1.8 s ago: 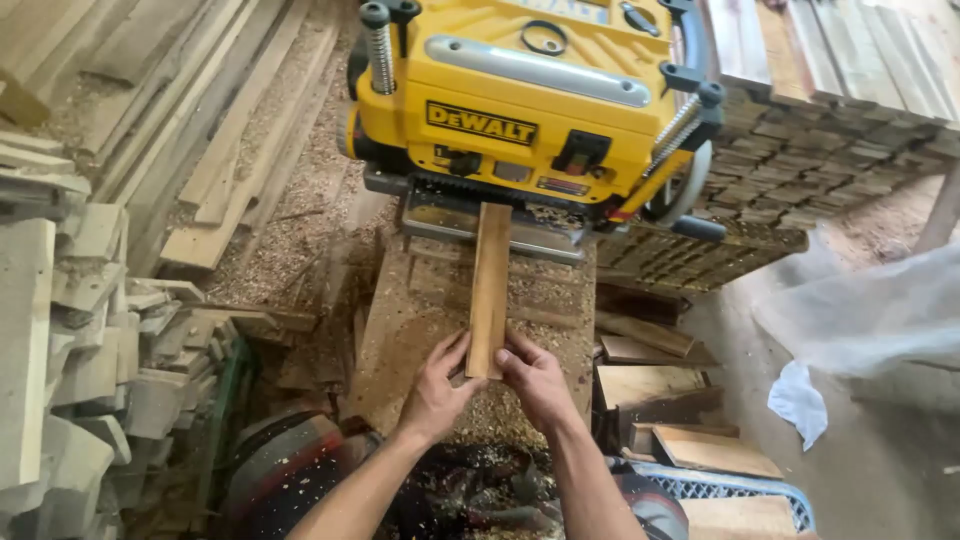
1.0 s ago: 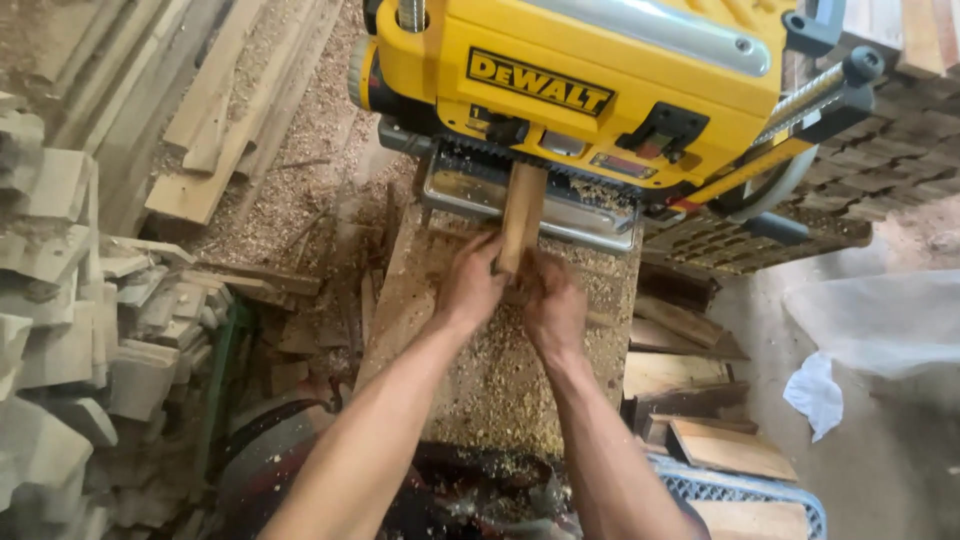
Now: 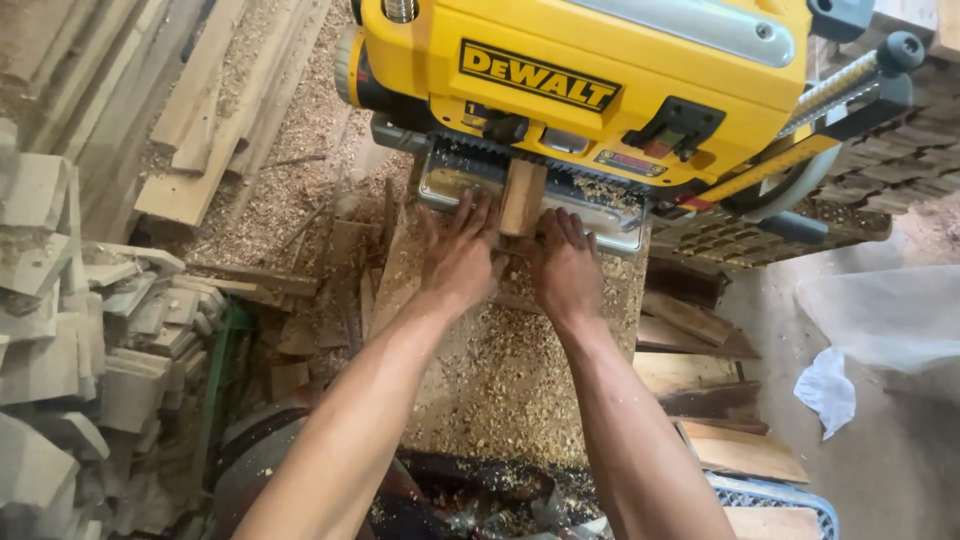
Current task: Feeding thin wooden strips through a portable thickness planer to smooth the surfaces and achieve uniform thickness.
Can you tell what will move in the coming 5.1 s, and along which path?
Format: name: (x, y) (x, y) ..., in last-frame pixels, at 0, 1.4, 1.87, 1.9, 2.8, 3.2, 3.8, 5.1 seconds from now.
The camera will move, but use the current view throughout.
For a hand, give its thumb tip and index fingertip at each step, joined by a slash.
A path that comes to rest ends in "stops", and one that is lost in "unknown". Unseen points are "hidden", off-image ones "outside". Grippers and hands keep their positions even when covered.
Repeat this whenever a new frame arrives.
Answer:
brown wooden strip: (522, 198) (530, 173) hidden hidden hidden hidden hidden hidden
left hand: (506, 259)/(495, 207) (515, 197)/(506, 189) (528, 209)/(508, 176) (527, 213)/(508, 179) (518, 283)/(503, 211) (521, 282)/(502, 210) (522, 284)/(500, 213) (621, 254)/(642, 221)
right hand: (521, 243)/(544, 214) (540, 199)/(555, 206) (540, 222)/(543, 184) (539, 224)/(544, 183) (540, 284)/(551, 222) (543, 290)/(552, 219) (549, 291)/(553, 218) (788, 232)/(793, 205)

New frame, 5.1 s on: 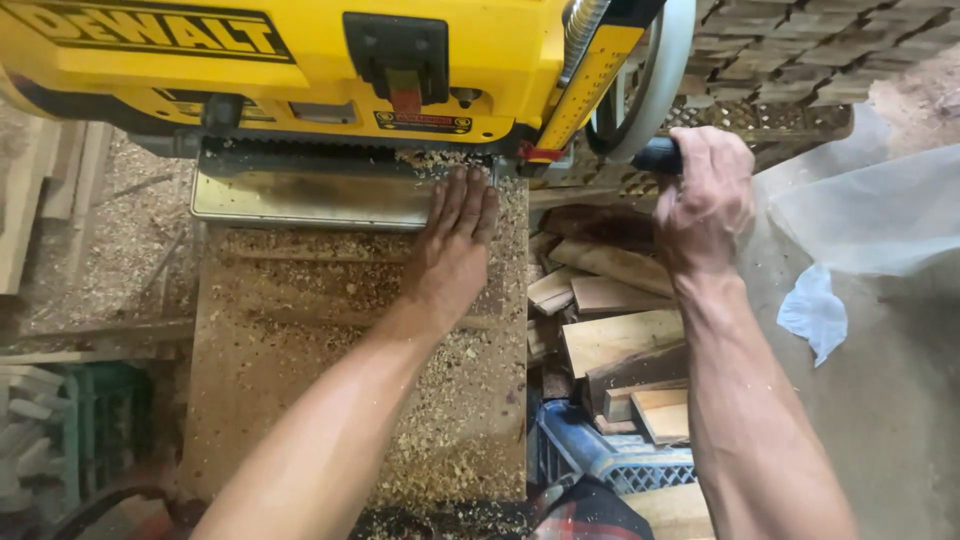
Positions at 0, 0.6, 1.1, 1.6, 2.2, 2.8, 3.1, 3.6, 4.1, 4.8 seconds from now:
planer height crank handle: (667, 154) (734, 30) hidden hidden hidden hidden hidden hidden hidden outside
pale wooden strip: hidden hidden hidden hidden outside outside outside outside (654, 468) (281, 356)
left hand: (471, 240)/(492, 193) (460, 240)/(494, 183) (472, 236)/(494, 184) (475, 230)/(488, 182) outside outside outside outside outside/(620, 507) (290, 504)/(270, 424)
right hand: (681, 168)/(677, 132) (733, 46)/outside (749, 64)/outside (756, 346)/(768, 292) outside outside outside outside outside/(654, 524) (312, 495)/(313, 424)

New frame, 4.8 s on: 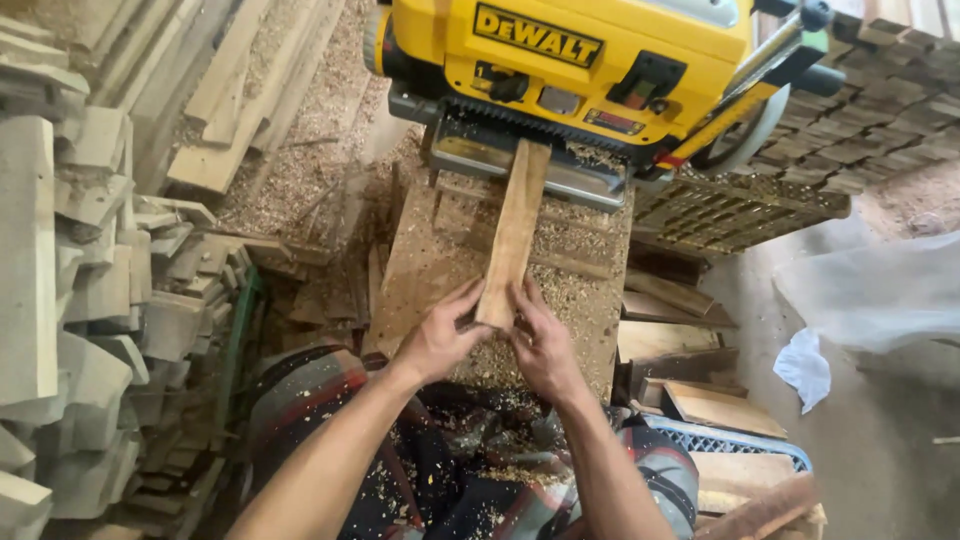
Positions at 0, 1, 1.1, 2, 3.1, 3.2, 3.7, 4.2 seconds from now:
pale wooden strip: (513, 233) (517, 156) (514, 153) (520, 144) (514, 127) hidden hidden hidden
left hand: (489, 336)/(486, 281) (509, 202)/(501, 168) (511, 192)/(502, 165) (514, 185)/(499, 149) (522, 175)/(501, 119) (521, 163)/(500, 114) (511, 207)/(499, 146) (515, 216)/(498, 156)
right hand: (501, 337)/(513, 287) (528, 207)/(522, 176) (529, 200)/(523, 169) (536, 171)/(543, 166) (525, 138)/(547, 159) (526, 140)/(550, 158) (520, 173)/(533, 163) (540, 228)/(552, 173)

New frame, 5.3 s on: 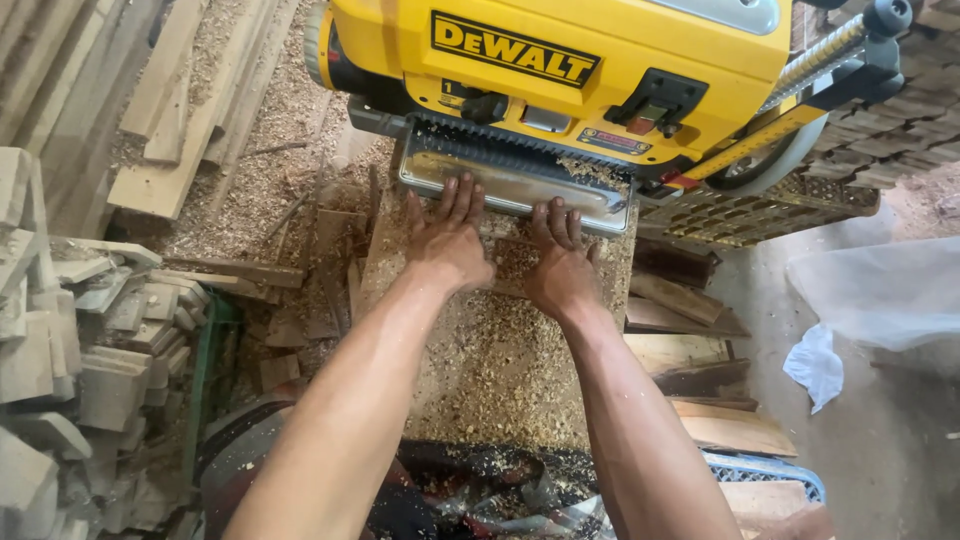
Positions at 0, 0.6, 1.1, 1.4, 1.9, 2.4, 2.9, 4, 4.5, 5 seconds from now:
left hand: (488, 261)/(476, 189) (485, 265)/(478, 184) (496, 269)/(444, 252) (664, 387)/(663, 322) outside outside outside outside outside outside
right hand: (534, 273)/(539, 208) (533, 279)/(536, 205) (708, 445)/(718, 421) outside outside outside outside outside outside outside

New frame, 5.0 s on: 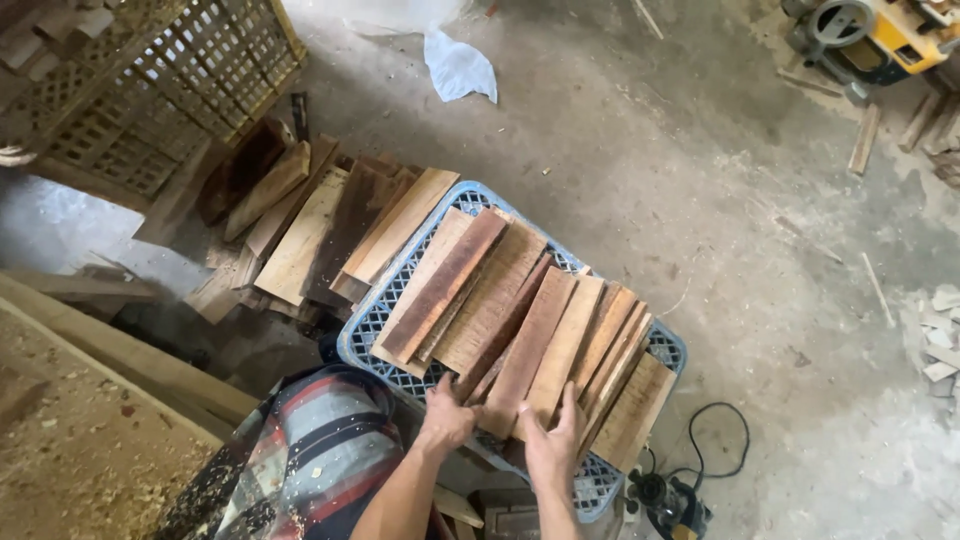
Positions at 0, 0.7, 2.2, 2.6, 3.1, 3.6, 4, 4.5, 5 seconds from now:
reddish wooden strip: (526, 353) (517, 335) (357, 357) outside outside outside outside outside outside
tan wooden strip: (561, 353) (541, 360) (406, 341) (68, 490) outside outside stops
left hand: (482, 405)/(449, 374) (493, 390)/(451, 374) (361, 468)/(363, 397) outside outside outside outside outside outside
right hand: (527, 405)/(572, 384) (516, 410)/(535, 381) (404, 434)/(405, 381) outside/(102, 523) outside outside outside outside outside

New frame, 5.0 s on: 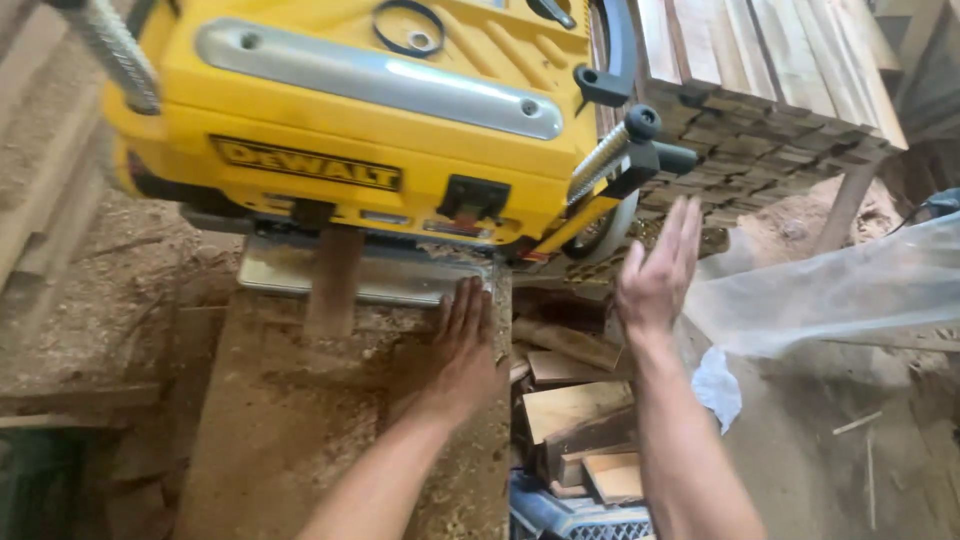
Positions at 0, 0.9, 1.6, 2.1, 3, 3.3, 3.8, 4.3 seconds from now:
tan wooden strip: (354, 508) (354, 508) (354, 508) (354, 508) (354, 508) (354, 508) (354, 508) (337, 412)
left hand: (509, 363)/(486, 297) (440, 361)/(443, 326) (326, 370)/(326, 319) (343, 368)/(310, 291) (336, 364)/(309, 289) (329, 366)/(309, 290) (323, 358)/(307, 287) (311, 426)/(325, 368)
right hand: (638, 242)/(680, 199) (548, 326)/(541, 290) (365, 373)/(383, 322) (365, 335)/(387, 279) (387, 351)/(384, 276) (385, 348)/(384, 275) (397, 416)/(418, 367) (354, 461)/(390, 410)

